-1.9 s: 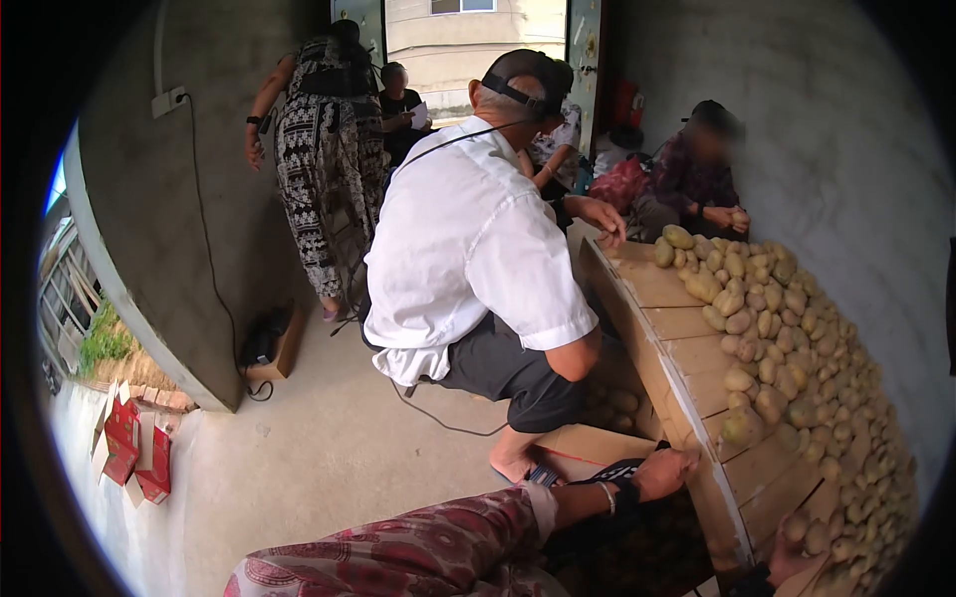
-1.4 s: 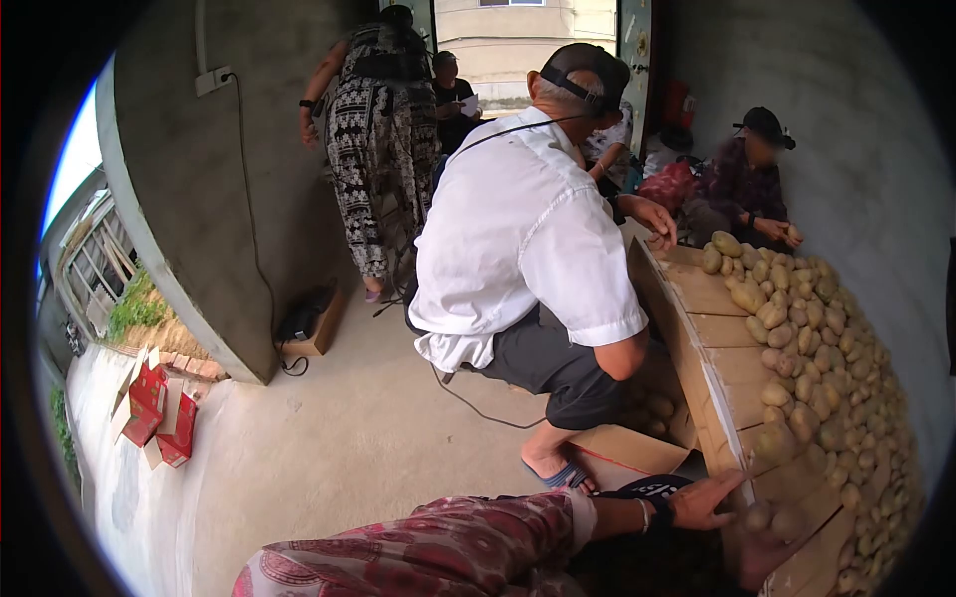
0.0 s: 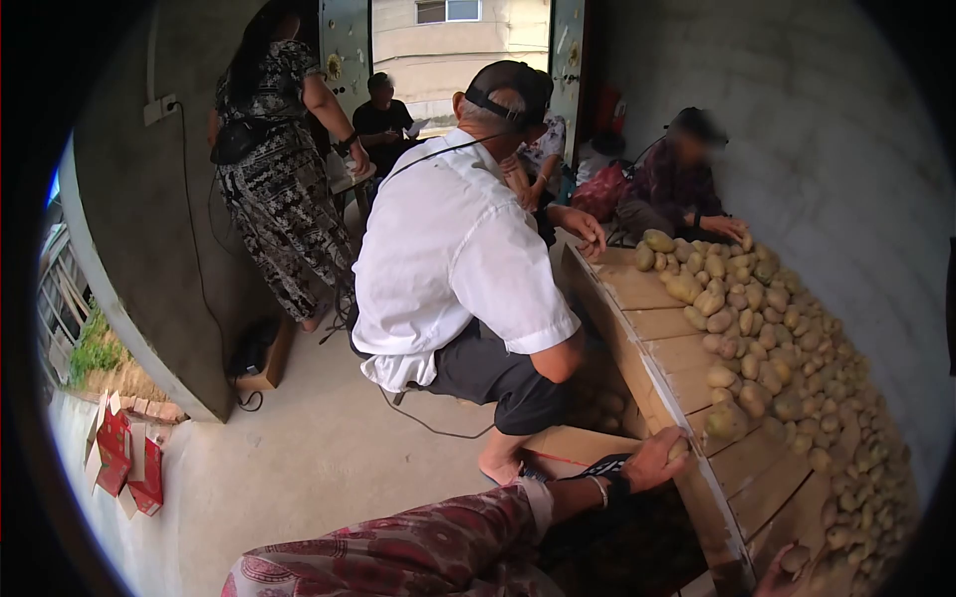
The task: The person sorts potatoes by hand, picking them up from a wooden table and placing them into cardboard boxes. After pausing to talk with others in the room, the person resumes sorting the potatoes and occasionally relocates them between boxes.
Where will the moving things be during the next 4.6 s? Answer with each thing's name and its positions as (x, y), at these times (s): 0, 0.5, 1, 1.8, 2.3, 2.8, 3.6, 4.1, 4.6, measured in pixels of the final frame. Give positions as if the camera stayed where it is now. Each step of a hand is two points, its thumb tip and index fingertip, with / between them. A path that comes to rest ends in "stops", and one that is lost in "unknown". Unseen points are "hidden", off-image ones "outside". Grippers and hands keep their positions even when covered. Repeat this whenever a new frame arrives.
yellow potato: (678, 448) (680, 452) (678, 453) (683, 459) (683, 460) (683, 459) (687, 461) (685, 483) hidden
small oval potato: (795, 558) (790, 566) (792, 567) (806, 553) (788, 566) (772, 550) (825, 566) stops
left hand: (684, 455)/(685, 434) (686, 460)/(687, 438) (682, 461)/(685, 440) (689, 466)/(691, 446) (690, 468)/(692, 448) (691, 466)/(693, 447) (694, 467)/(697, 450) (690, 491)/(699, 470) (627, 568)/(638, 564)
right hand: (808, 566)/(808, 553) (808, 566)/(806, 553) (816, 570)/(812, 551) (813, 568)/(812, 542) (801, 558)/(795, 552) (774, 551)/(793, 533) (782, 549)/(777, 553) (799, 547)/(792, 544) (805, 544)/(802, 539)

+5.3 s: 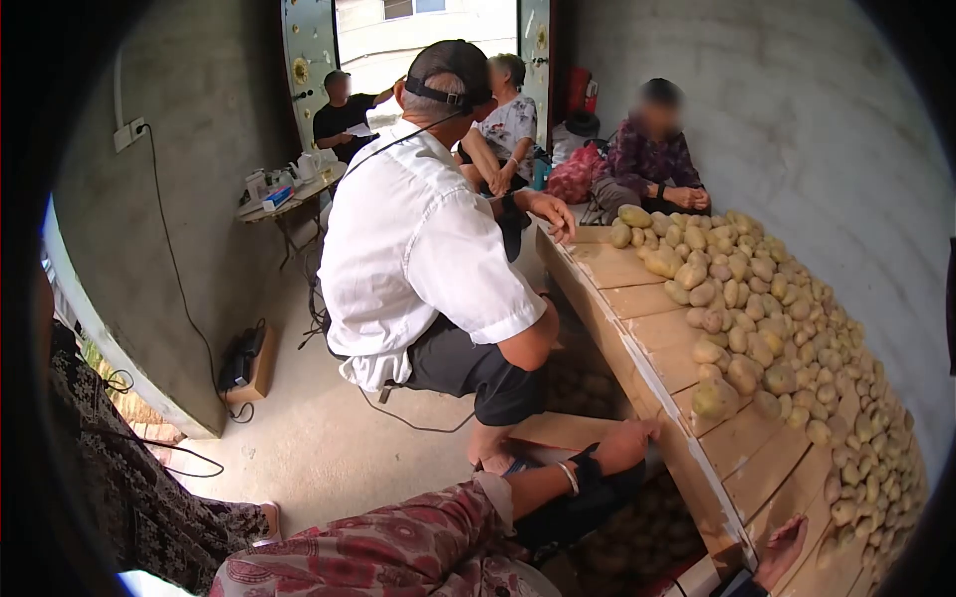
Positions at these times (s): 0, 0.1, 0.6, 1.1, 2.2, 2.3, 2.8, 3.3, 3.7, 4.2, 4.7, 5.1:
left hand: (641, 436)/(651, 434) (642, 441)/(653, 438) (646, 446)/(654, 444) (648, 448)/(661, 440) (653, 450)/(661, 444) (654, 449)/(662, 443) (653, 449)/(664, 442) (654, 448)/(663, 442) (652, 448)/(661, 442) (649, 444)/(658, 438) (661, 440)/(669, 442) (662, 436)/(670, 440)

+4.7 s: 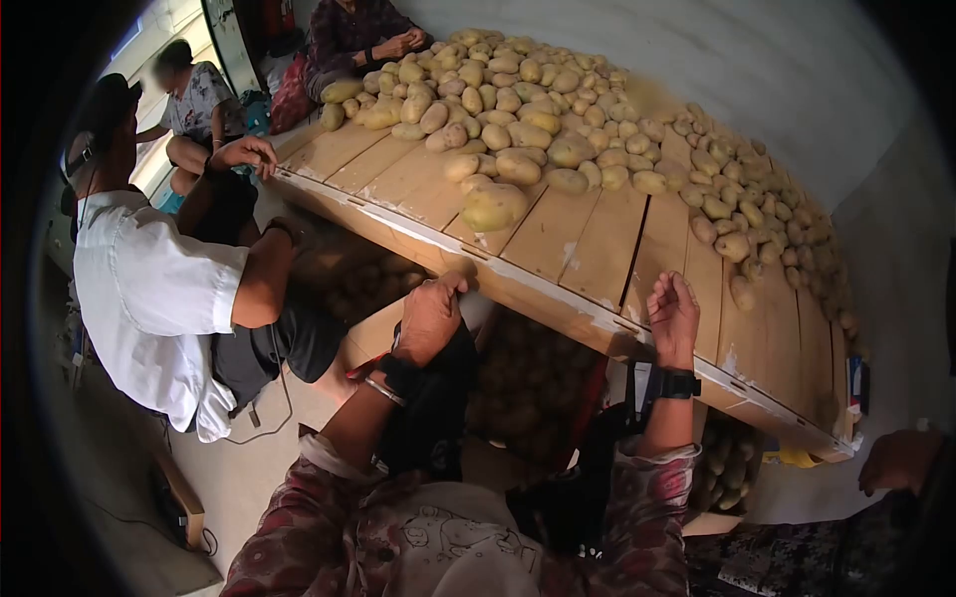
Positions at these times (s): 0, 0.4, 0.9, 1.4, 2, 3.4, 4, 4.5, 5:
pale oval potato: hidden hidden hidden hidden (607, 233) hidden hidden (617, 253) (617, 253)
plump tan potato: (518, 167) (518, 167) (518, 167) (518, 167) (518, 167) (518, 167) (519, 180) (535, 206) (535, 207)
long tan potato: hidden hidden hidden hidden (578, 243) (599, 239) stops
long greenish potato: (566, 181) (566, 181) (566, 181) (566, 181) (566, 181) (566, 181) (544, 186) (525, 190) (538, 184)
small brownish potato: hidden hidden hidden hidden (584, 196) hidden hidden hidden (570, 210)
left hand: (448, 289)/(459, 285) (447, 285)/(459, 282) (547, 216)/(555, 206) (549, 212)/(553, 201) (567, 244)/(570, 198) (565, 247)/(562, 198) (538, 226)/(528, 206) (503, 221)/(500, 214) (522, 222)/(518, 218)
right hand: (678, 275)/(674, 273) (666, 276)/(663, 273) (621, 167)/(626, 158) (611, 173)/(624, 161) (573, 210)/(586, 182) (539, 158)/(540, 137) (500, 179)/(508, 157) (515, 205)/(510, 177) (666, 214)/(677, 199)

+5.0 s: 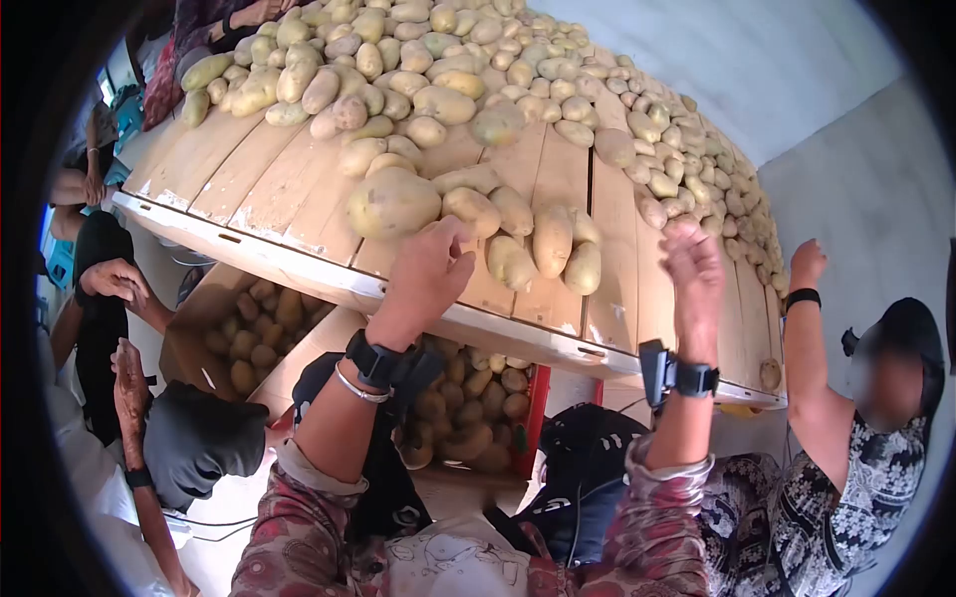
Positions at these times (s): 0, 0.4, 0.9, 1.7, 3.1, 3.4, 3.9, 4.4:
greenish yellow potato: (509, 263) (524, 266) (501, 268) (536, 424) hidden hidden hidden hidden
pale oval potato: (583, 269) (585, 272) (598, 315) (646, 315) hidden (417, 450) hidden hidden
left hand: (466, 253)/(459, 247) (527, 290)/(535, 247) (513, 292)/(525, 254) (545, 440)/(559, 414) (462, 239)/(468, 243) (471, 241)/(477, 248) (458, 236)/(462, 229) (441, 222)/(443, 209)
right hand: (658, 241)/(667, 216) (574, 286)/(605, 247) (606, 312)/(600, 293) (665, 298)/(643, 296) (461, 430)/(462, 421) (435, 469)/(427, 460) (403, 452)/(401, 440) (461, 419)/(450, 403)

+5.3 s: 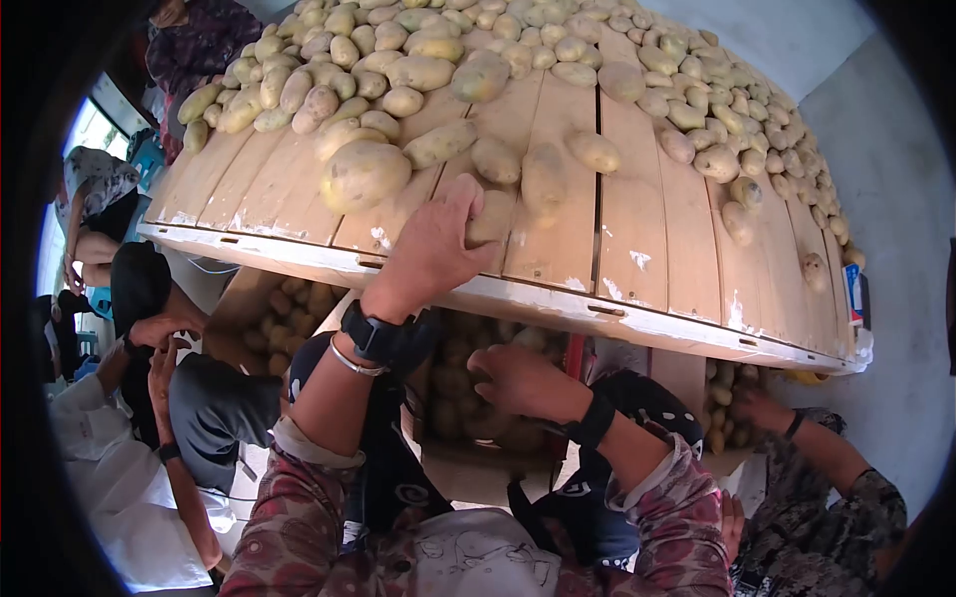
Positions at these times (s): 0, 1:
plump tan potato: (490, 218) (489, 416)
left hand: (488, 242)/(474, 205) (464, 415)/(502, 407)
right hand: (482, 388)/(478, 366) (668, 214)/(650, 207)

